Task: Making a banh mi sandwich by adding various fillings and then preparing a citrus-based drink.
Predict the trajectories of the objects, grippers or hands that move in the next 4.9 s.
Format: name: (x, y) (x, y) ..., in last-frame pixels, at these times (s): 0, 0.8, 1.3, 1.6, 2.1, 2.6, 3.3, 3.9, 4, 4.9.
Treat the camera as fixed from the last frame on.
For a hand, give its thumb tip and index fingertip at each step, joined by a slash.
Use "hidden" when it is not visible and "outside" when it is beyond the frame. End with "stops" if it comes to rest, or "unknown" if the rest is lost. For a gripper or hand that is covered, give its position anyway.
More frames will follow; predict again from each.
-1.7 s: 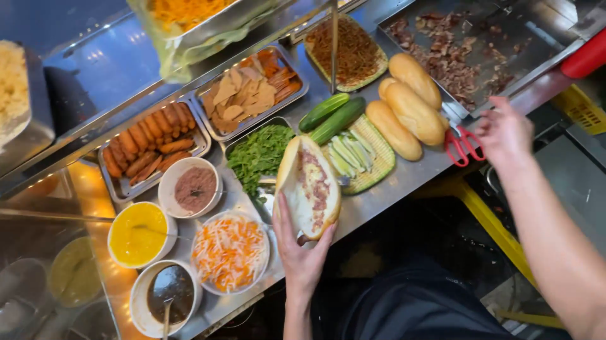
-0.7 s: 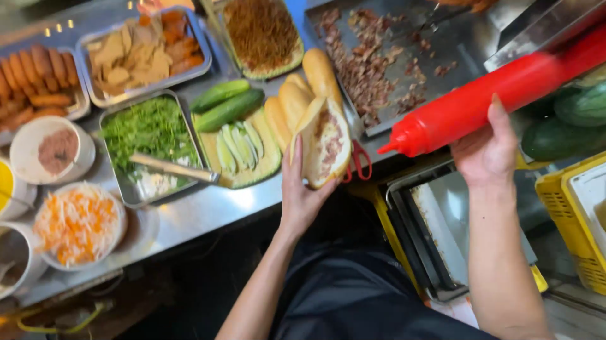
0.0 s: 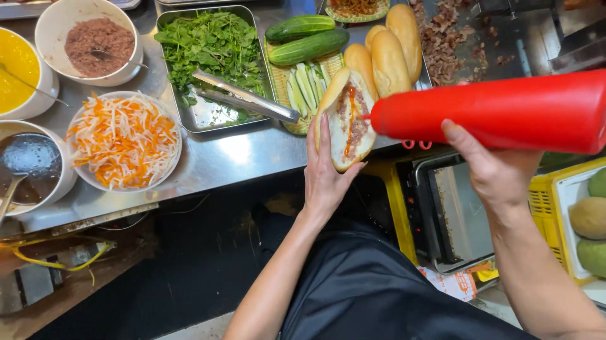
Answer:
split baguette sandwich: (347, 119) (477, 77) (374, 84) (281, 147) (230, 166) (244, 106) (277, 88) (244, 86) (238, 87) (265, 92)
red squeeze bottle: (492, 113) (583, 101) outside outside (594, 75) (558, 79) stops
metal tongs: (246, 96) (246, 96) (246, 96) (246, 96) (257, 84) (347, 101) (351, 95) (322, 43) (312, 20) (362, 82)
cucumber strip: hidden hidden hidden hidden hidden hidden (304, 67) (249, 83) (242, 83) (268, 88)
left hand: (363, 166)/(321, 113) (478, 138)/(443, 66) (387, 122)/(346, 90) (309, 173)/(250, 171) (256, 197)/(197, 183) (256, 144)/(213, 108) (297, 125)/(247, 82) (275, 126)/(209, 88) (268, 126)/(198, 89) (281, 132)/(233, 91)
right hand: (449, 126)/(490, 97) (602, 112)/(557, 99) (601, 87)/(580, 73) (390, 102)/(380, 95) (277, 101)/(289, 99) (357, 124)/(363, 119) (363, 122)/(366, 112) (338, 75)/(350, 55) (327, 47)/(336, 25) (376, 102)/(383, 91)

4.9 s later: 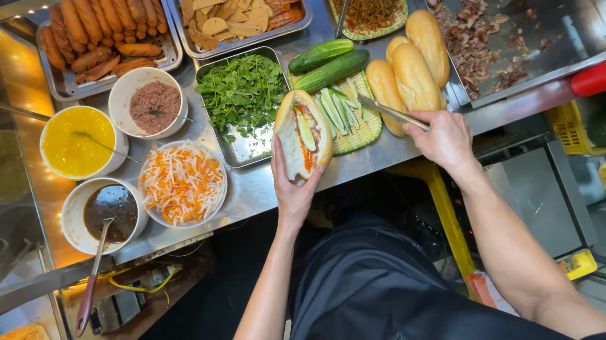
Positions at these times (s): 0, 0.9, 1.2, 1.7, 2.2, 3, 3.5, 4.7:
split baguette sandwich: (303, 134) (250, 120) (235, 113) (222, 77) (224, 62) (225, 61) (188, 91) (61, 164)
metal tongs: (392, 112) (315, 75) (255, 29) (267, 19) outside (276, 50) (210, 24) (103, 51)
cucumber strip: (306, 130) (252, 115) (237, 109) (224, 71) (232, 63) (233, 60) hidden hidden
cucumber strip: hidden (249, 135) (235, 128) (223, 90) (222, 76) (225, 73) (194, 109) hidden
pale pork roll slice: hidden hidden hidden (220, 16) (212, 41) (186, 59) (170, 70) (24, 148)
orange-edged pork slice: hidden hidden hidden hidden hidden (215, 39) (187, 92) (57, 162)
left hand: (322, 167)/(275, 136) (288, 150)/(217, 132) (275, 146)/(205, 126) (255, 102)/(189, 84) (258, 94)/(190, 70) (259, 89)/(194, 65) (229, 114)/(156, 105) (120, 173)/(32, 189)
right hand: (406, 126)/(412, 114) (336, 95)/(343, 72) (285, 34)/(276, 10) (294, 35)/(295, 20) outside (305, 68)/(302, 58) (234, 38)/(228, 16) (137, 51)/(126, 32)

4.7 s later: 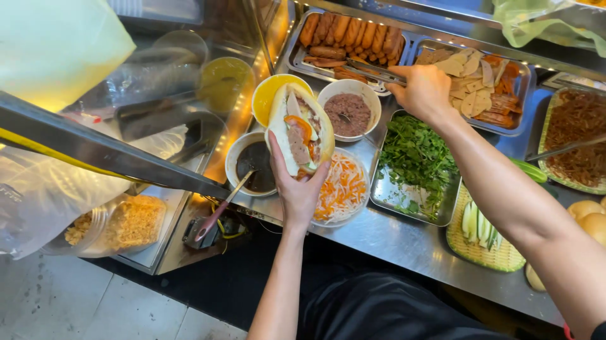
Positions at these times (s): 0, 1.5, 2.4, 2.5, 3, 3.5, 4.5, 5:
split baguette sandwich: (300, 130) (494, 197) outside outside outside outside outside outside
metal tongs: (373, 72) (589, 241) outside outside outside outside outside outside
pale pork roll slice: (293, 104) hidden outside hidden hidden hidden hidden hidden
orange-edged pork slice: (299, 127) (496, 206) outside hidden hidden hidden hidden hidden
left hand: (327, 165)/(268, 131) (488, 245)/(457, 175) outside outside outside outside outside outside
right hand: (389, 85)/(392, 68) (590, 287)/outside outside outside outside outside outside outside

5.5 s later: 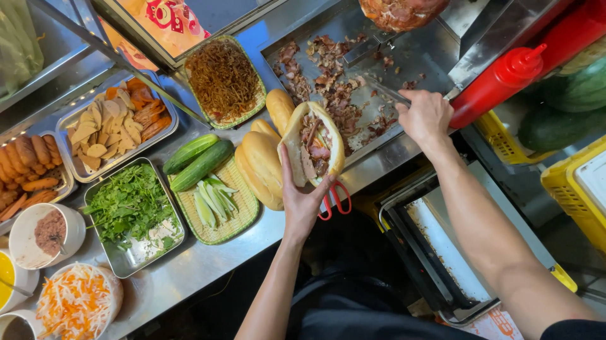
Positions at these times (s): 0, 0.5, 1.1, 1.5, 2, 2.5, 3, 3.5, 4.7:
split baguette sandwich: (313, 145) (316, 146) (288, 154) (169, 229) outside outside outside outside outside
metal tongs: (386, 92) (389, 89) (355, 153) (237, 210) outside outside outside outside outside
portion of shaved roast meat: (317, 144) (321, 144) (292, 153) (173, 228) outside outside outside outside outside
left hand: (333, 176)/(280, 142) (336, 176)/(284, 141) (313, 188)/(255, 159) (206, 257)/(140, 241) outside outside outside outside outside
right hand: (398, 107)/(402, 91) (398, 106)/(400, 91) (377, 170)/(371, 144) (268, 222)/(253, 193) outside outside outside outside outside

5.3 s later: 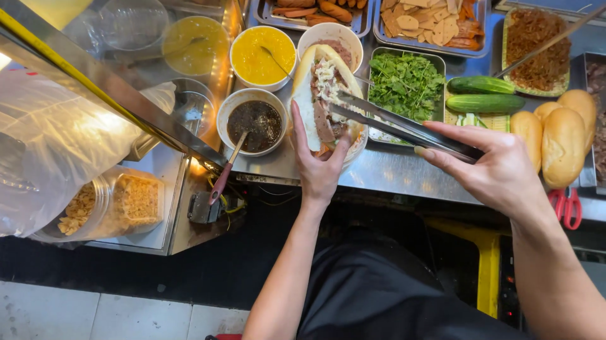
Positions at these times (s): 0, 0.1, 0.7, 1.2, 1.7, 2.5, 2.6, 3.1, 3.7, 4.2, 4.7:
split baguette sandwich: (326, 99) (320, 105) (286, 133) (282, 137) (263, 150) (268, 146) (276, 144) (330, 121) (319, 120) (345, 135) (299, 132)
metal tongs: (405, 127) (403, 136) (369, 176) (374, 169) (347, 175) (372, 161) (384, 158) (377, 134) (391, 168) (409, 139) (412, 144)
clump of pale shredded filling: (327, 83) (321, 92) (288, 123) (286, 131) (264, 144) (269, 140) (278, 137) (337, 127) hidden hidden hidden
clump of pickled carrot and daikon: hidden hidden hidden hidden hidden (321, 130) (323, 124) (327, 109) (320, 119) (348, 136) (300, 132)
left hand: (350, 137)/(293, 101) (338, 142)/(286, 108) (299, 163)/(256, 138) (297, 165)/(254, 142) (275, 178)/(234, 155) (291, 178)/(238, 152) (300, 175)/(246, 146) (355, 163)/(293, 126) (346, 156)/(284, 122) (359, 174)/(311, 134) (288, 160)/(264, 135)
right hand: (426, 156)/(430, 124) (425, 167)/(429, 134) (402, 201)/(402, 164) (407, 195)/(409, 165) (367, 188)/(370, 168) (391, 178)/(396, 157) (405, 178)/(412, 154) (392, 156)/(403, 129) (410, 196)/(416, 162) (412, 165)/(425, 137) (413, 166)/(424, 145)

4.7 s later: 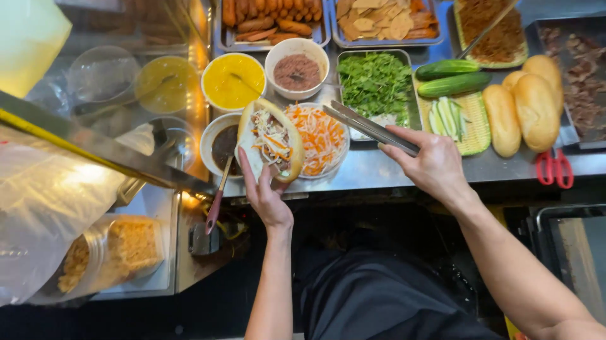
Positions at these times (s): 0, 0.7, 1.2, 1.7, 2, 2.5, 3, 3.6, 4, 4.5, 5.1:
split baguette sandwich: (270, 140) (268, 142) (302, 129) (280, 144) (229, 204) (205, 259) (217, 235) (223, 223) (222, 205) (193, 159) (195, 193)
metal tongs: (371, 127) (353, 124) (348, 123) (405, 115) (366, 116) (366, 142) (366, 142) (366, 142) (366, 142) hidden hidden
ladle with dark red handle: (221, 192) (221, 192) (221, 192) (221, 192) (222, 182) (225, 166) (243, 156) (257, 129) (264, 117) (280, 132) (258, 133)
clump of pickled carrot and daikon: (272, 140) (269, 141) (306, 132) (282, 139) (231, 201) (208, 258) (220, 231) (227, 222) (224, 203) (214, 198) (195, 189)
left hand: (265, 169)/(238, 150) (291, 169)/(239, 148) (325, 167)/(264, 142) (309, 178)/(243, 155) (268, 237)/(191, 227) (251, 293)/(169, 298) (255, 270)/(180, 265) (260, 251)/(197, 243) (257, 231)/(197, 223) (213, 199)/(170, 173) (213, 259)/(165, 213)
right hand: (383, 150)/(390, 128) (377, 146)/(383, 123) (370, 154)/(375, 126) (407, 140)/(422, 125) (367, 137)/(376, 118) (217, 210)/(200, 193) (257, 165)/(256, 154) (274, 127)/(272, 122) (289, 108)/(284, 109) (316, 120)/(312, 124) (302, 149)/(299, 140)

